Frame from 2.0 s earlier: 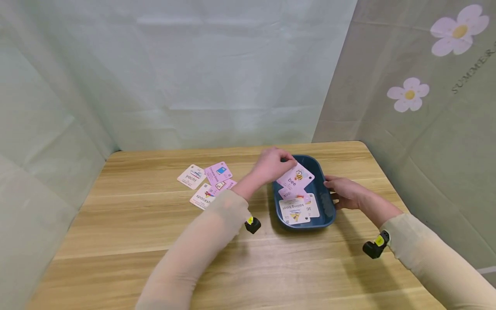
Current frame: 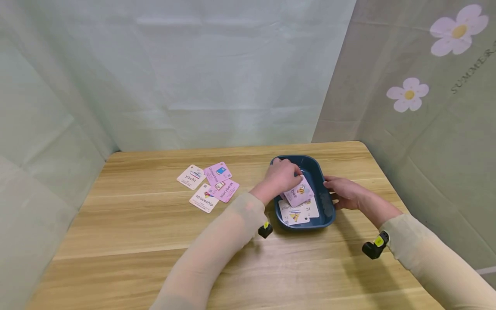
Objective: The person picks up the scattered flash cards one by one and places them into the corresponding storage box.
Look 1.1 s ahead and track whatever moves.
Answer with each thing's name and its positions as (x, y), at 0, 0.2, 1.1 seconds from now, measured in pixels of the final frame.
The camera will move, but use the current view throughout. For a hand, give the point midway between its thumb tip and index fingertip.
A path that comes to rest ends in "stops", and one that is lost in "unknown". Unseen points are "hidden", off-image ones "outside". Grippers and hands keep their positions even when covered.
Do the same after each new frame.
left hand: (293, 177) (293, 171) (279, 155)

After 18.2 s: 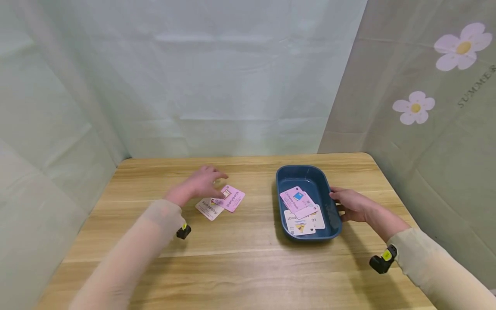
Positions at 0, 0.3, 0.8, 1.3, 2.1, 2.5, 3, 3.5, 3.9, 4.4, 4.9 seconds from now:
left hand: (218, 187) (218, 193) (218, 194) (218, 193) (218, 194) (216, 195) (211, 194) (209, 192) stops

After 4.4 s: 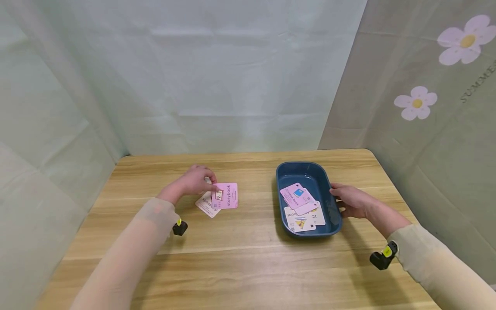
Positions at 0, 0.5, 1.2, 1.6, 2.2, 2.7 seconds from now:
pink storybook flash card: (225, 195) (225, 195) (223, 188) (224, 183) (234, 174) (249, 173)
left hand: (208, 189) (207, 188) (205, 181) (205, 177) (214, 171) (230, 169)

